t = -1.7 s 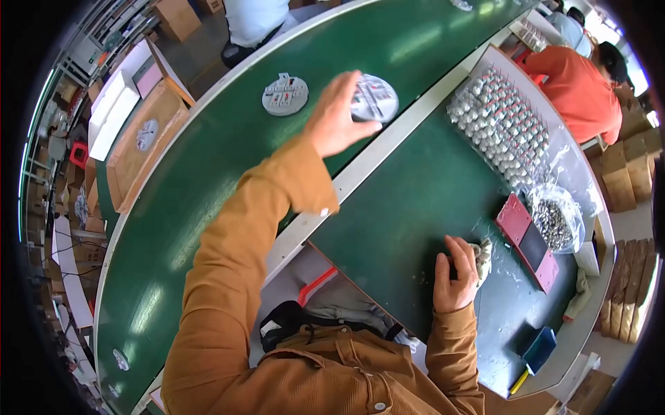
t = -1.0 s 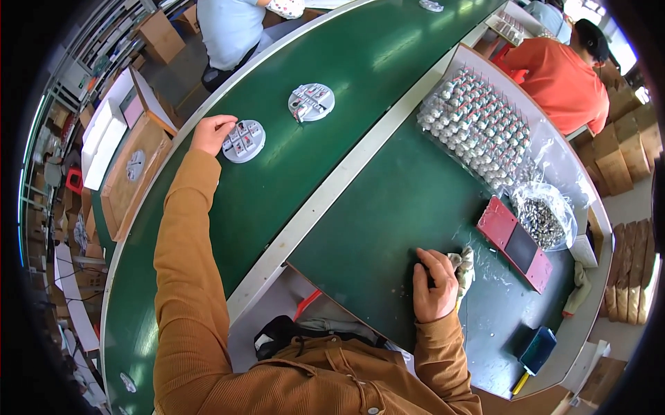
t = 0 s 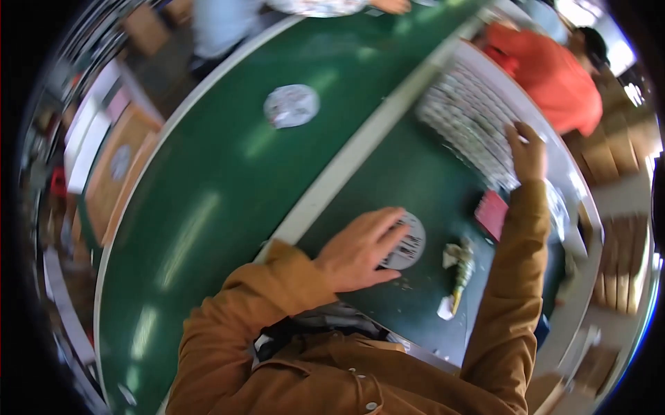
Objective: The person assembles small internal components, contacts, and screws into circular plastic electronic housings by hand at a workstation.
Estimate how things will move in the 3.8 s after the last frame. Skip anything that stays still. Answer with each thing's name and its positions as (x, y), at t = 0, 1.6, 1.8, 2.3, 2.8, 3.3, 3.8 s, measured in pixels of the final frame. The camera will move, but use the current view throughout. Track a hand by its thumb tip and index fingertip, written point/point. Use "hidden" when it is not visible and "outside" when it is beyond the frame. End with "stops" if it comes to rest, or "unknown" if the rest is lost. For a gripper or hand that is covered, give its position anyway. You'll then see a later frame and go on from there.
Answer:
left hand: (393, 271)/(407, 228) (373, 258)/(392, 202) (371, 258)/(389, 203) (371, 249)/(377, 237) (380, 242)/(387, 234) (366, 239)/(374, 230) (370, 244)/(373, 235)
right hand: (507, 129)/(511, 125) (387, 251)/(380, 224) (381, 260)/(377, 230) (372, 267)/(390, 217) (380, 261)/(403, 213) (442, 233)/(447, 211) (508, 194)/(510, 191)

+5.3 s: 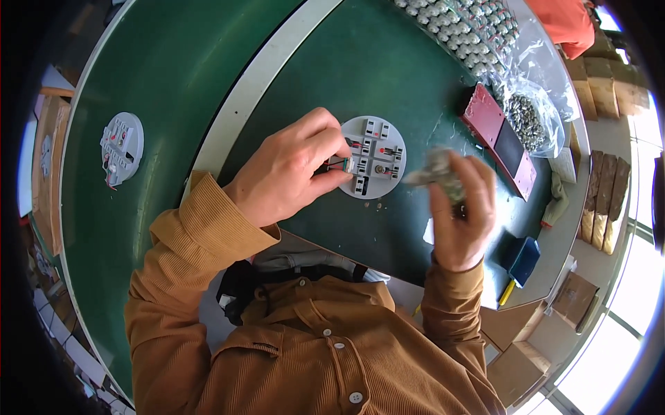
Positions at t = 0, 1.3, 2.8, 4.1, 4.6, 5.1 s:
round gray plastic housing: (367, 157) (379, 159) (380, 157) (380, 167) (385, 164) (386, 149)
wrapped glue tube with yellow tip: (447, 182) (419, 182) (401, 183) hidden hidden (460, 175)
small white component with wires: (347, 165) hidden hidden (366, 176) (366, 176) (356, 140)
left hand: (333, 173)/(337, 160) (376, 180)/(381, 168) (366, 174)/(384, 149) (350, 198)/(383, 112) (355, 193)/(387, 108) (367, 195)/(366, 95)
right hand: (429, 188)/(444, 152) (408, 192)/(411, 165) (397, 193)/(391, 166) (397, 188)/(393, 180) (393, 190)/(406, 151) (385, 204)/(414, 129)

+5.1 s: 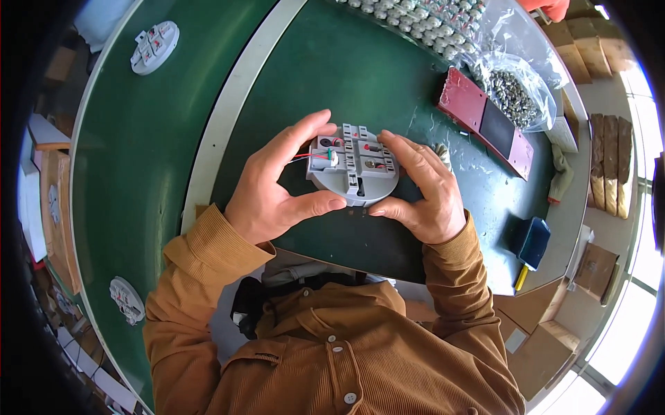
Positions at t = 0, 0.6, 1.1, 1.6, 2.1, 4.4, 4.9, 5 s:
round gray plastic housing: (353, 166) (339, 157) (330, 162) (360, 155) (366, 150) (370, 147) (361, 146) (359, 146)
left hand: (340, 212)/(325, 117) (323, 190)/(315, 145) (327, 195)/(319, 158) (327, 186)/(320, 126) (316, 171)/(305, 111) unknown
right hand: (363, 218)/(381, 140) (410, 154)/(366, 137) (407, 148)/(363, 136) (416, 154)/(377, 144) (410, 144)/(372, 142) (412, 139)/(379, 131) (406, 144)/(376, 138) (403, 154)/(381, 141)

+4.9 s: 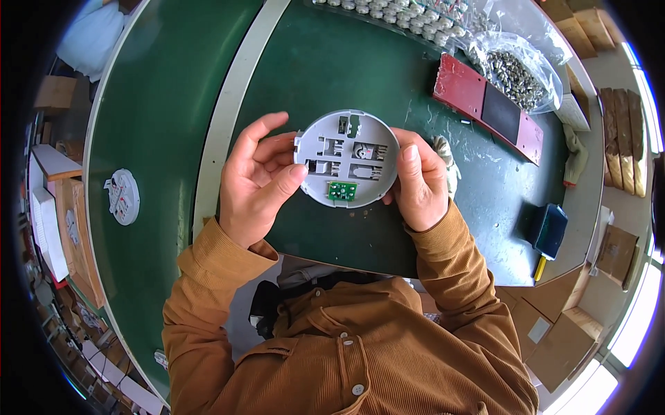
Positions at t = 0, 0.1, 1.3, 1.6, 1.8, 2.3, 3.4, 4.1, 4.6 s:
round gray plastic housing: (347, 159) (344, 160) (317, 212) (312, 267) (321, 280) (117, 177) stops
round gray plastic housing: (123, 196) (123, 196) (123, 196) (123, 196) (123, 196) (123, 196) (340, 167) (390, 164) (372, 157)
left hand: (303, 175)/(293, 132) (305, 175)/(295, 130) (332, 237)/(325, 162) (362, 250)/(345, 189) (365, 247)/(338, 191) (144, 173)/(112, 155) (258, 151)/(254, 142) (310, 161)/(317, 135) (352, 190)/(351, 134)
right hand: (398, 150)/(371, 145) (395, 160)/(376, 148) (366, 204)/(360, 196) (395, 221)/(389, 221) (398, 222)/(392, 217) (405, 222)/(396, 207) (369, 239)/(358, 233) (374, 256)/(362, 251) (388, 209)/(384, 177)

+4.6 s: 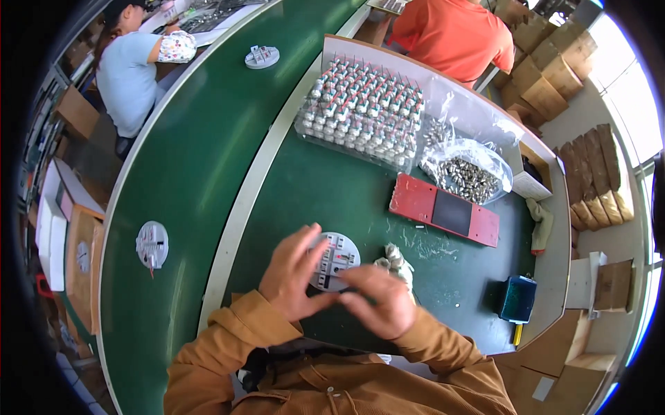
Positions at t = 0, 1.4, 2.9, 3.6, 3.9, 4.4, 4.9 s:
small white component with wires: hidden (363, 228) (316, 262) (318, 268) stops
left hand: (327, 281)/(324, 242) (317, 295)/(313, 233) (310, 268)/(314, 259) (311, 274)/(312, 264) stops
right hand: (349, 294)/(344, 273) (363, 240)/(355, 225) (356, 263)/(352, 223) (444, 166)/(447, 160) (454, 167)/(456, 160) (344, 273)/(341, 267) (350, 281)/(350, 260)

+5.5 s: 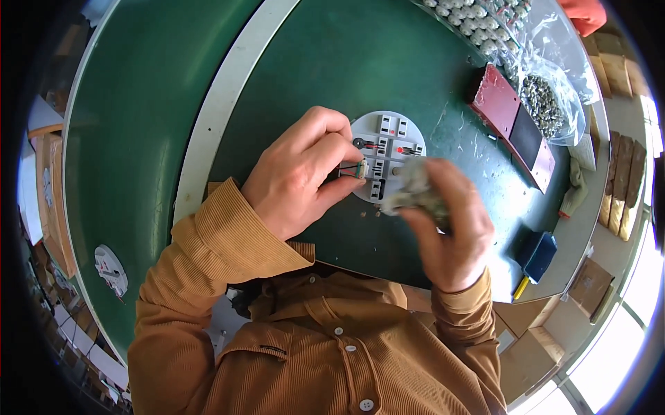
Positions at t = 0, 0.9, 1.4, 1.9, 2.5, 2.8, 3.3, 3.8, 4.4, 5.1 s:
round gray plastic housing: (384, 157) (381, 166) (387, 163) (392, 166) (370, 151) (388, 184) (382, 180) (399, 162) (400, 167) (392, 164)
round gray plastic housing: outside outside outside outside outside outside (143, 32) outside (327, 27) (327, 27)
wrapped glue tube with yellow tip: (426, 195) (461, 181) (417, 194) (409, 193) (468, 185) stops
left hand: (347, 177)/(353, 163) (346, 176)/(367, 148) (375, 185)/(386, 177) (374, 184)/(392, 171) (357, 192)/(382, 141) (370, 227)/(398, 167) (155, 30)/(115, 14) (293, 8)/outside (390, 216)/(421, 143) (384, 212)/(409, 139)
right hand: (415, 201)/(441, 155) (436, 200)/(458, 164) (422, 206)/(424, 176) (411, 210)/(401, 177) (389, 186)/(380, 167) (397, 214)/(393, 200) (399, 200)/(403, 189) (404, 189)/(402, 173) (414, 192)/(409, 181) (401, 192)/(398, 184)

